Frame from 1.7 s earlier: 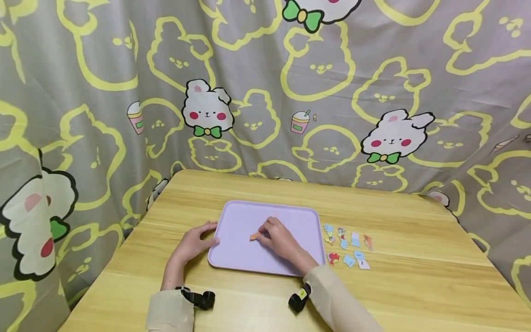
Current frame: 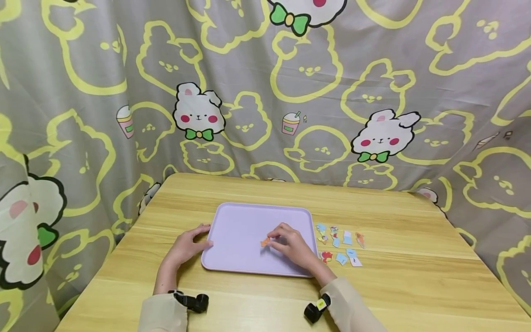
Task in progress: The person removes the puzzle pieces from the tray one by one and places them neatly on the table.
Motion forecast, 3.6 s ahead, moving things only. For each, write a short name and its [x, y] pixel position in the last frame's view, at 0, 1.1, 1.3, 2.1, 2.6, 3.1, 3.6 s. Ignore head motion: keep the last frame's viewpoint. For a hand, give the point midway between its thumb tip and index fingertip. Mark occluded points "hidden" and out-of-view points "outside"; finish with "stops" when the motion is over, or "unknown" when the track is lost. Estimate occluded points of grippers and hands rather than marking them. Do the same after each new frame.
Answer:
orange puzzle piece: [265, 243] [303, 245] [309, 245] [331, 249] [347, 253] [362, 259] [369, 261]
right hand: [268, 243] [306, 246] [312, 246] [335, 249] [351, 254] [367, 258] [373, 260]

